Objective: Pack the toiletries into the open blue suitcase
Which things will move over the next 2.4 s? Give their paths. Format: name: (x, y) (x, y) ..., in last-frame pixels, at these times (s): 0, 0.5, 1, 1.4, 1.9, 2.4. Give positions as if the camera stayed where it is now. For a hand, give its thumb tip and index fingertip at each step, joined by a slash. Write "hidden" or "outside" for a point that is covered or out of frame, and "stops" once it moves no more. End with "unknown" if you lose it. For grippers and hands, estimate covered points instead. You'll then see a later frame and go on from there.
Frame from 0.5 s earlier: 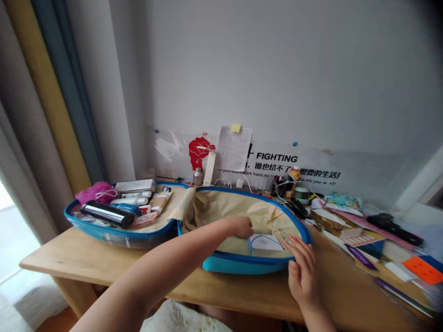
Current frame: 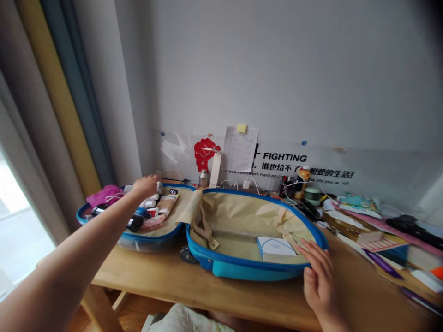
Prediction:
long white box: (142, 189) (150, 182) (159, 174) (245, 214) (243, 236) (241, 241)

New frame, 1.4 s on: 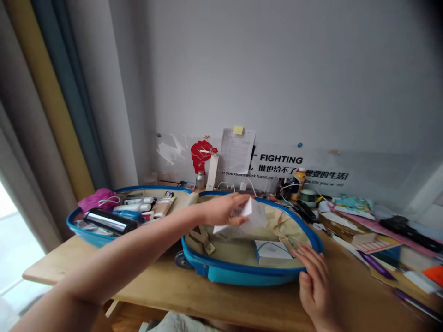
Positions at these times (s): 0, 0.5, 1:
long white box: (240, 219) (240, 241) (237, 245)
left hand: (244, 219)/(252, 200) (246, 247)/(254, 224) (242, 252)/(248, 235)

